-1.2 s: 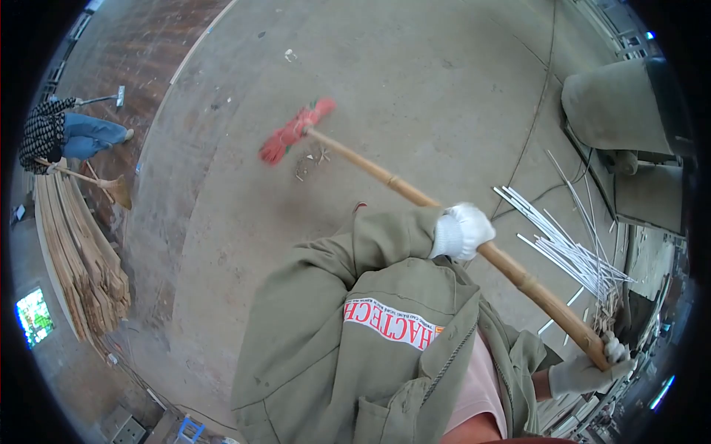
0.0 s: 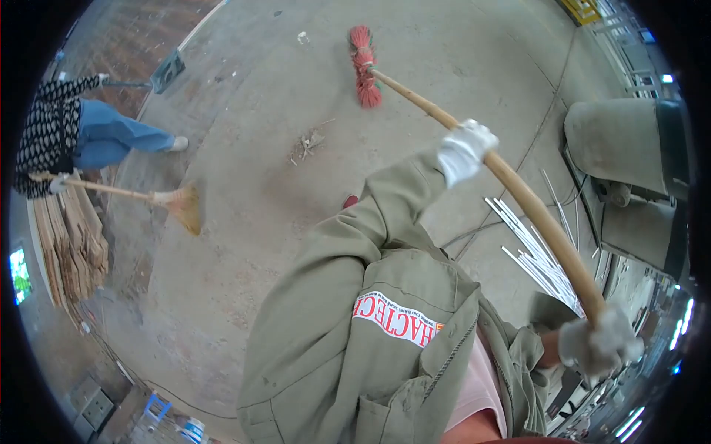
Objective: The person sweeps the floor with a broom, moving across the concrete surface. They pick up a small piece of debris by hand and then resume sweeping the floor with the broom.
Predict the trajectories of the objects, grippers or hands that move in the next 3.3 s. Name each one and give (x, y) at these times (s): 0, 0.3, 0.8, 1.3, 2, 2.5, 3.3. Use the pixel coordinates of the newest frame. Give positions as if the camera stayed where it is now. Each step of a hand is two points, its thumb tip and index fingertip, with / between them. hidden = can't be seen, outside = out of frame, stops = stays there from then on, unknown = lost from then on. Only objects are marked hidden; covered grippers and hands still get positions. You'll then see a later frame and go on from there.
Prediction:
red broom with bamboo handle: (442, 118) (511, 188) (582, 376) (500, 417) (468, 358) (508, 437) outside
left hand: (479, 154)/(488, 150) (477, 180)/(486, 174) (492, 286)/(517, 274) (417, 248)/(431, 235) (458, 296)/(465, 287) (481, 395)/(486, 397) (427, 238)/(432, 234)
right hand: (610, 366)/(613, 359) (622, 359)/(624, 354) (565, 426)/(566, 428) (487, 434)/(491, 437) (476, 434)/(479, 435) outside outside

